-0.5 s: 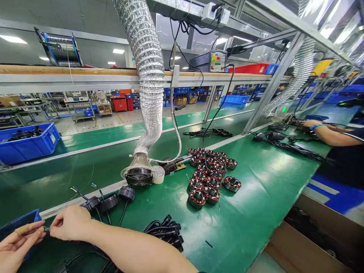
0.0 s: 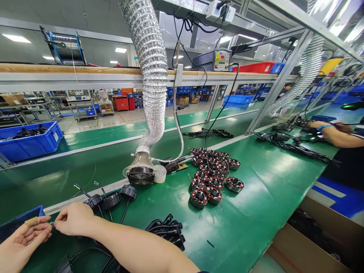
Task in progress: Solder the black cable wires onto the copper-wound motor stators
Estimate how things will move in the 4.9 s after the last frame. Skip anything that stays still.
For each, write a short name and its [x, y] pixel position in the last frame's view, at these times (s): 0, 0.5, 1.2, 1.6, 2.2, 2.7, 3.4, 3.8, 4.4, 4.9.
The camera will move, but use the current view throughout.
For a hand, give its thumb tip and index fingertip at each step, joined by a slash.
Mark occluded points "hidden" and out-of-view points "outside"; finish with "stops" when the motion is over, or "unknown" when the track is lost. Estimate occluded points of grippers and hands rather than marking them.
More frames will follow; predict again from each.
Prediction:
right hand: [57, 225]/[54, 224] [54, 226]/[53, 224] [60, 222]/[57, 228] [61, 222]/[59, 231] [59, 223]/[59, 231] [59, 224]/[59, 232] [58, 224]/[59, 232] [58, 226]/[57, 234] [57, 229]/[57, 237] [70, 229]/[61, 223]

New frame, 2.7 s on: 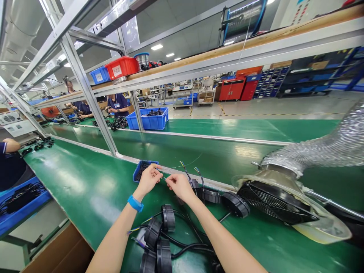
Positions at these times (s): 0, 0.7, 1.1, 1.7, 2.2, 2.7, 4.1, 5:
black round cap with cable: [181, 199] [181, 199] [181, 200] [181, 200] [181, 200] [182, 198] [192, 190] [192, 190]
black round cap with cable: [168, 218] [168, 218] [168, 218] [168, 218] [168, 218] [168, 218] [172, 206] [172, 205]
left hand: [163, 174]/[161, 169] [163, 175]/[160, 169] [163, 175]/[162, 173] [166, 177]/[164, 180] [170, 180]/[167, 180] [165, 175]/[165, 169] [150, 170]/[152, 171] [162, 171]/[160, 172]
right hand: [167, 180]/[166, 185] [167, 180]/[167, 185] [167, 181]/[166, 186] [167, 182]/[166, 188] [173, 189]/[167, 180] [175, 185]/[171, 174] [162, 186]/[165, 197] [166, 181]/[165, 188]

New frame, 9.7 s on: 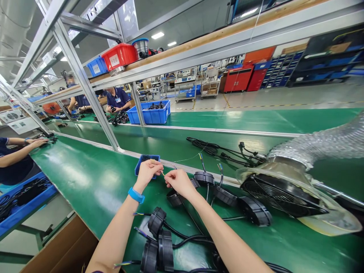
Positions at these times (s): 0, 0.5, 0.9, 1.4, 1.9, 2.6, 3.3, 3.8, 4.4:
black round cap with cable: [174, 198] [174, 198] [175, 198] [175, 198] [174, 198] [175, 198] [174, 198] [175, 198] [182, 191]
left hand: [164, 166]/[161, 165] [164, 168]/[162, 167] [163, 169]/[163, 168] [163, 169]/[163, 168] [163, 169]/[163, 168] [165, 167]/[166, 170] [168, 173]/[167, 171] [172, 177]/[171, 172] [154, 162]/[155, 162]
right hand: [167, 178]/[164, 182] [167, 178]/[165, 182] [167, 178]/[165, 182] [167, 179]/[165, 182] [166, 178]/[165, 182] [167, 179]/[165, 183] [170, 184]/[165, 176] [170, 182]/[167, 176] [187, 176]/[185, 168]

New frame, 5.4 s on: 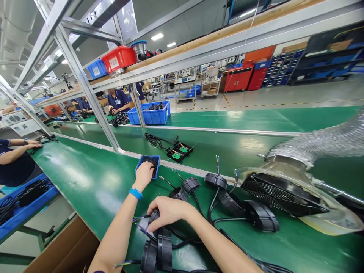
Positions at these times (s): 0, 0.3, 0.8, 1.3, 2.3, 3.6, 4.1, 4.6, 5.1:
black round cap with cable: [154, 219] [160, 205] [166, 202] [168, 202] [170, 199] stops
left hand: [152, 168]/[154, 168] [151, 167]/[154, 168] [149, 165]/[153, 165] [150, 167]/[153, 165] [151, 166]/[154, 164] [154, 166]/[152, 163] [162, 169]/[160, 165] [163, 171]/[161, 167] [165, 175]/[165, 171]
right hand: [150, 236]/[148, 219] [152, 206]/[161, 209] [160, 186]/[162, 197] [159, 181]/[158, 187] [165, 177]/[164, 182] stops

